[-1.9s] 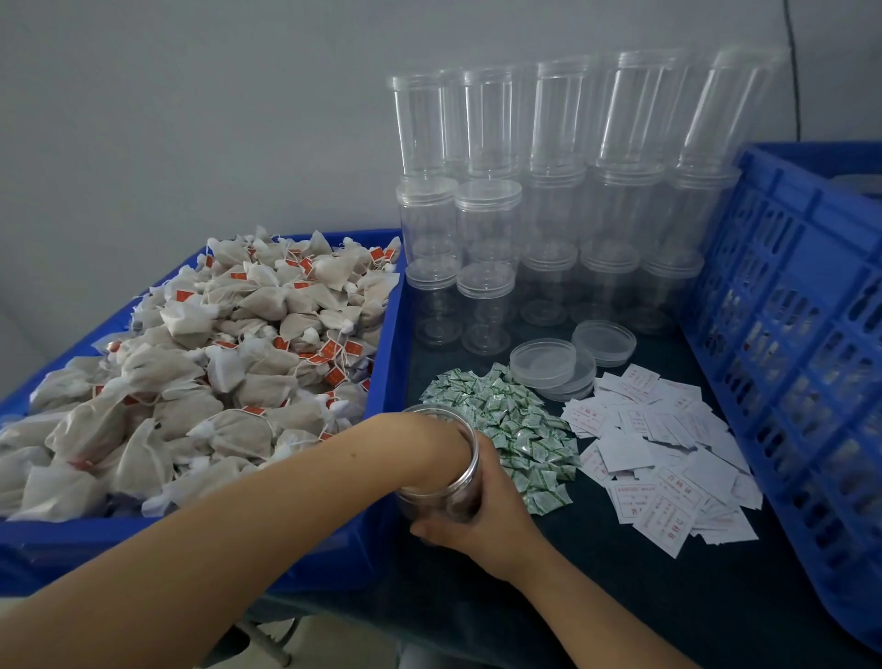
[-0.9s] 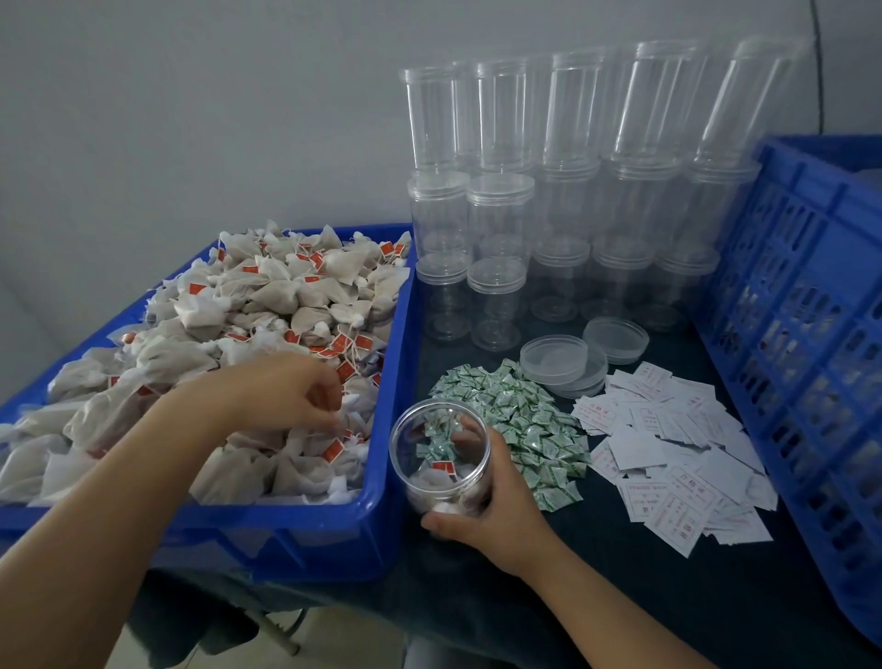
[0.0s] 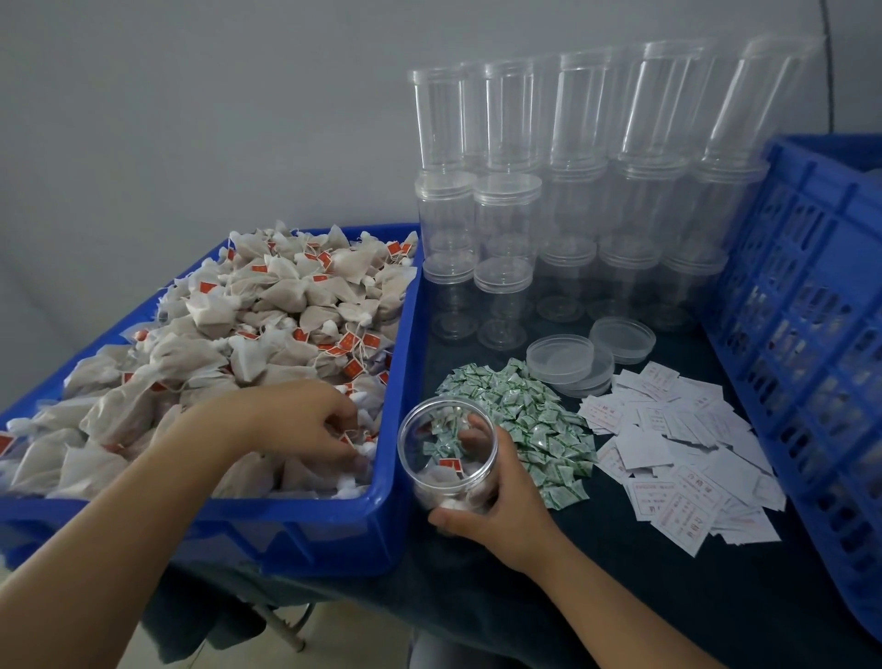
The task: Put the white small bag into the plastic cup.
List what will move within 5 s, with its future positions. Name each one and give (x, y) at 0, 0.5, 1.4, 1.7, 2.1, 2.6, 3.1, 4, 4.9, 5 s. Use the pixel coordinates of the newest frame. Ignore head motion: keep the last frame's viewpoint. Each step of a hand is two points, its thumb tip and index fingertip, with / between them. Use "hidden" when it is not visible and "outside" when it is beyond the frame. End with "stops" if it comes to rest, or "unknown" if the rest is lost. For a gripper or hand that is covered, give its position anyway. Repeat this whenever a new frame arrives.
white tea bag with red tag: (350, 448) (354, 428) (453, 411) (467, 433) (467, 455) (470, 481) (472, 491) (465, 473) stops
white tea bag with red tag: hidden hidden hidden hidden hidden hidden hidden hidden (390, 370) (422, 374)
left hand: (365, 463)/(346, 452) (364, 422)/(367, 424) (456, 398)/(465, 394) (469, 428)/(464, 417) (469, 442)/(473, 442) (474, 464)/(468, 472) (483, 482)/(473, 483) (287, 437)/(284, 407) (413, 377)/(398, 346) (443, 377)/(428, 347)

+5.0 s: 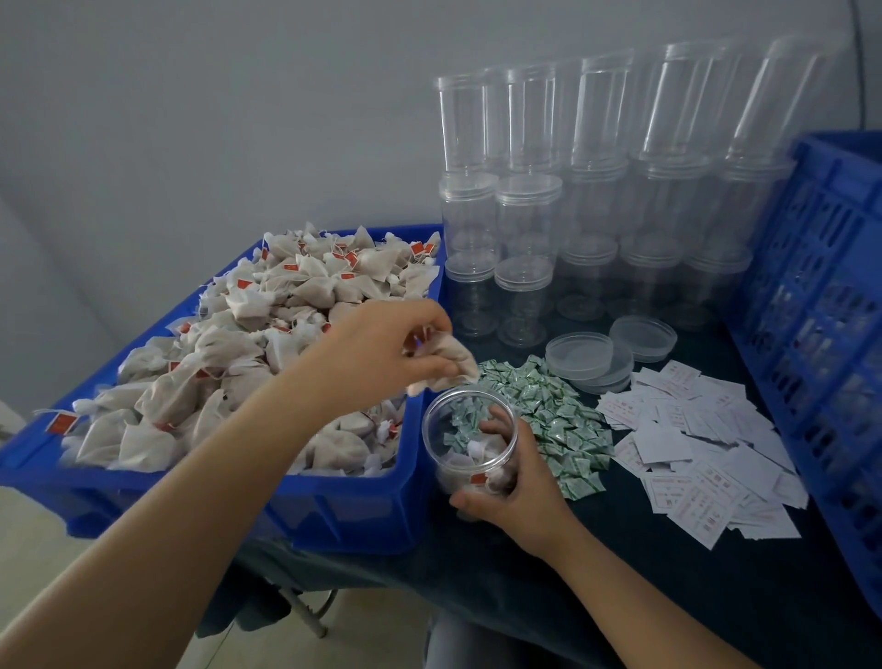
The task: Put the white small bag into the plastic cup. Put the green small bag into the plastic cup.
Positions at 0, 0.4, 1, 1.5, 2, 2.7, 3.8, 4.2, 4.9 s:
clear plastic cup: (471, 447) (476, 449) (480, 451) (478, 448) (471, 453) (470, 455) (473, 452) (516, 454) (621, 487)
white tea bag with red tag: (444, 363) (480, 414) (485, 453) (483, 474) (484, 453) (486, 452) (488, 454) (524, 457) (635, 488)
left hand: (463, 366)/(450, 338) (478, 411)/(477, 390) (492, 433)/(498, 443) (489, 455)/(487, 465) (519, 399)/(515, 413) (501, 416)/(499, 400) (476, 414)/(476, 405) (518, 414)/(512, 431) (654, 446)/(651, 455)
right hand: (449, 505)/(479, 412) (446, 502)/(471, 418) (446, 499)/(475, 413) (446, 505)/(479, 411) (444, 503)/(477, 414) (442, 508)/(481, 408) (447, 505)/(480, 412) (481, 498)/(517, 412) (580, 523)/(621, 429)

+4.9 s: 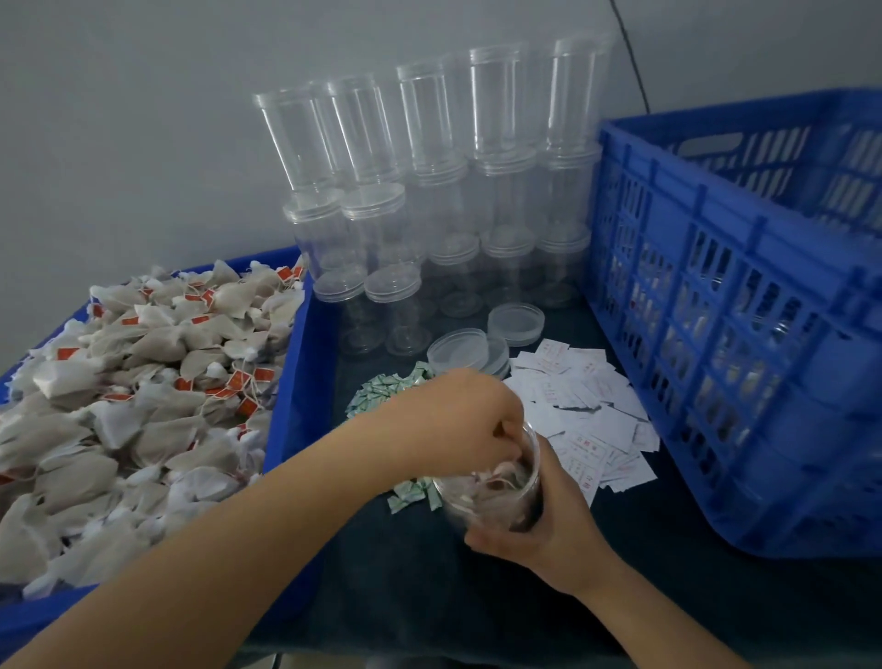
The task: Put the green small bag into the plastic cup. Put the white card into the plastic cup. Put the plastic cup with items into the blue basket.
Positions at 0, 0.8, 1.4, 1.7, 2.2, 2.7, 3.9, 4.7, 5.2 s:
clear plastic cup: (492, 483) (514, 480) (510, 482) (511, 480) (516, 485) (515, 483) (541, 386) (863, 207) hidden
white tea bag with red tag: (504, 480) (529, 478) (526, 479) (522, 479) hidden hidden hidden hidden hidden
white card with red print: hidden (532, 402) (518, 359) (508, 430) (528, 475) (521, 474) (544, 375) (851, 222) hidden
left hand: (511, 437)/(511, 446) (536, 432)/(541, 413) (515, 354)/(516, 348) (509, 408)/(517, 407) (521, 445)/(526, 449) (521, 415)/(524, 414) (495, 412)/(516, 407) (530, 382)/(540, 382) (552, 402)/(561, 403)
right hand: (460, 529)/(485, 426) (487, 529)/(518, 428) (491, 538)/(513, 435) (489, 545)/(511, 435) (494, 539)/(518, 436) (485, 551)/(526, 423) (511, 389)/(462, 315) (843, 203)/(827, 153) unknown

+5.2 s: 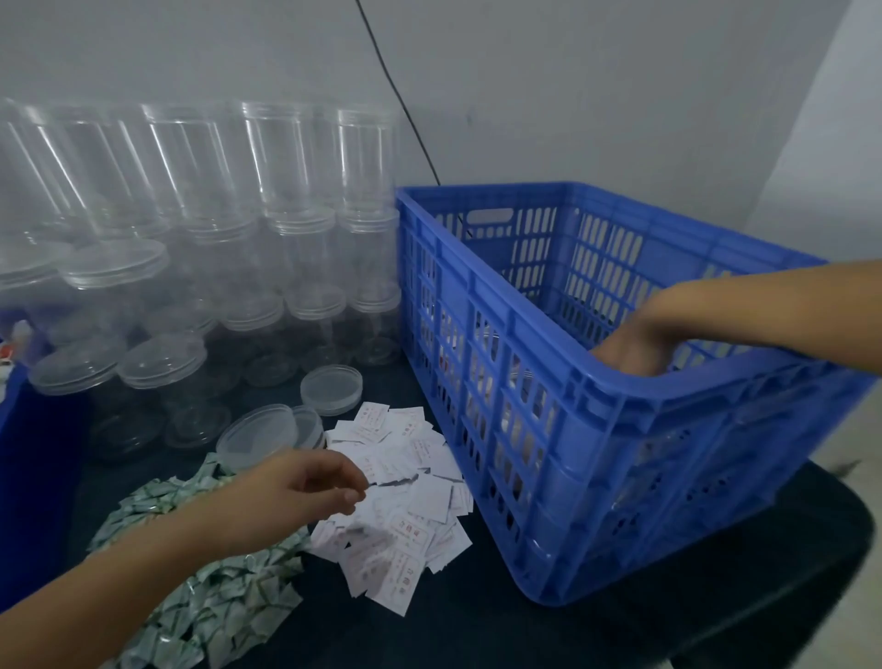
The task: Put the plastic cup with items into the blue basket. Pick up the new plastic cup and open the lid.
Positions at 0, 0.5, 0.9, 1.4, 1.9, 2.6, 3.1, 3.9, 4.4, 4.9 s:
clear plastic cup: (138, 306) (138, 306) (138, 306) (138, 306) (144, 304) (174, 395) (206, 468) (217, 523) (220, 481) (125, 610)
clear round plastic lid: (114, 262) (114, 262) (114, 262) (114, 262) (119, 259) (222, 358) (275, 486) (276, 477) (276, 472) (218, 508)
left hand: (358, 494)/(368, 493) (361, 493)/(373, 490) (336, 478)/(346, 474) (126, 486)/(142, 483) (117, 474)/(133, 474) (150, 480)/(107, 396) (190, 525)/(241, 465) (234, 532)/(274, 504) (223, 539)/(226, 412) (86, 587)/(216, 541)

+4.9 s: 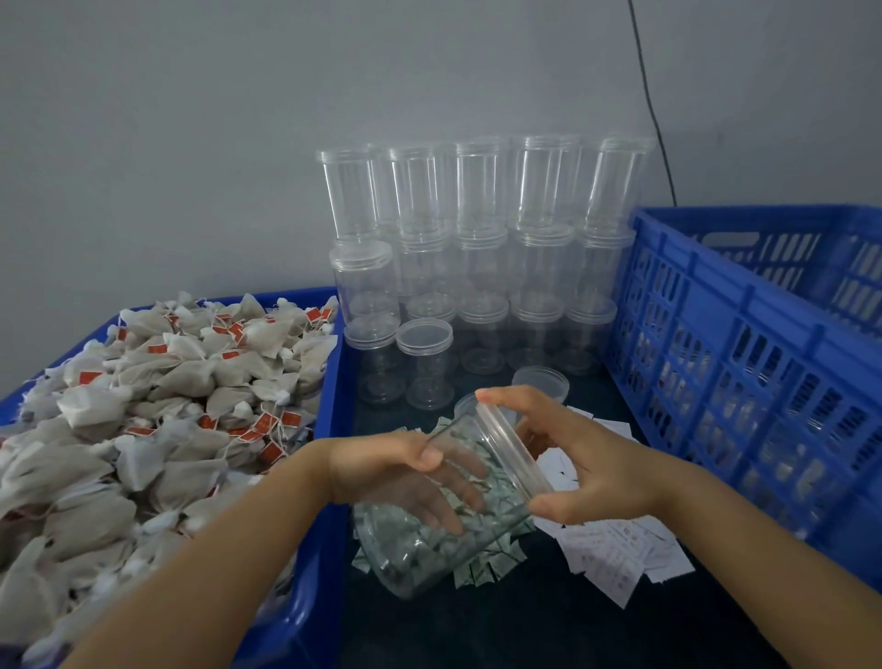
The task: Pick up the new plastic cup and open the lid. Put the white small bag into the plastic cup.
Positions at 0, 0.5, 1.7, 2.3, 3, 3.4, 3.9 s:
clear plastic cup: (444, 503) (450, 437) (452, 407) (392, 532) (377, 554) stops
clear round plastic lid: (513, 450) (608, 329) (522, 384) stops
white tea bag with red tag: hidden hidden hidden hidden hidden (276, 381) (326, 417)
left hand: (462, 470)/(488, 479) (440, 418)/(473, 407) (468, 439)/(440, 376) (300, 407)/(305, 369) (284, 393)/(277, 373) (290, 368)/(273, 369) (337, 403)/(330, 393)
right hand: (522, 503)/(474, 394) (571, 365)/(608, 276) (452, 413)/(473, 349) (370, 572)/(396, 440) (344, 612)/(381, 471) (347, 609)/(382, 475) (350, 609)/(382, 479)

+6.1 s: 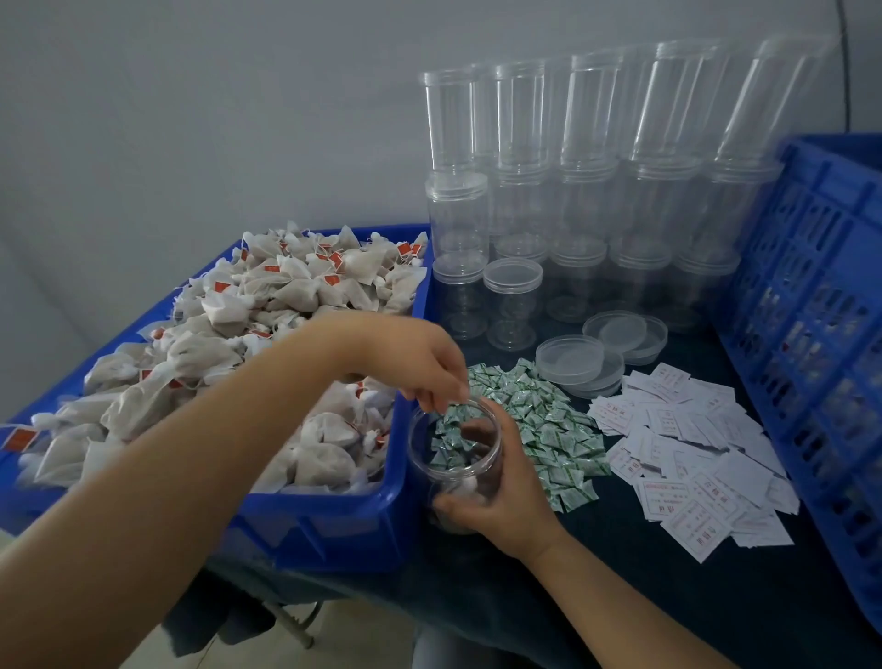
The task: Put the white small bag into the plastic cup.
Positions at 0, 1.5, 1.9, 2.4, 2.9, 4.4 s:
white tea bag with red tag: hidden (349, 328) (375, 334) (447, 386) (466, 425) hidden
left hand: (469, 391)/(465, 404) (339, 315)/(336, 310) (379, 310)/(383, 309) (455, 361)/(460, 354) (464, 406)/(473, 403) unknown

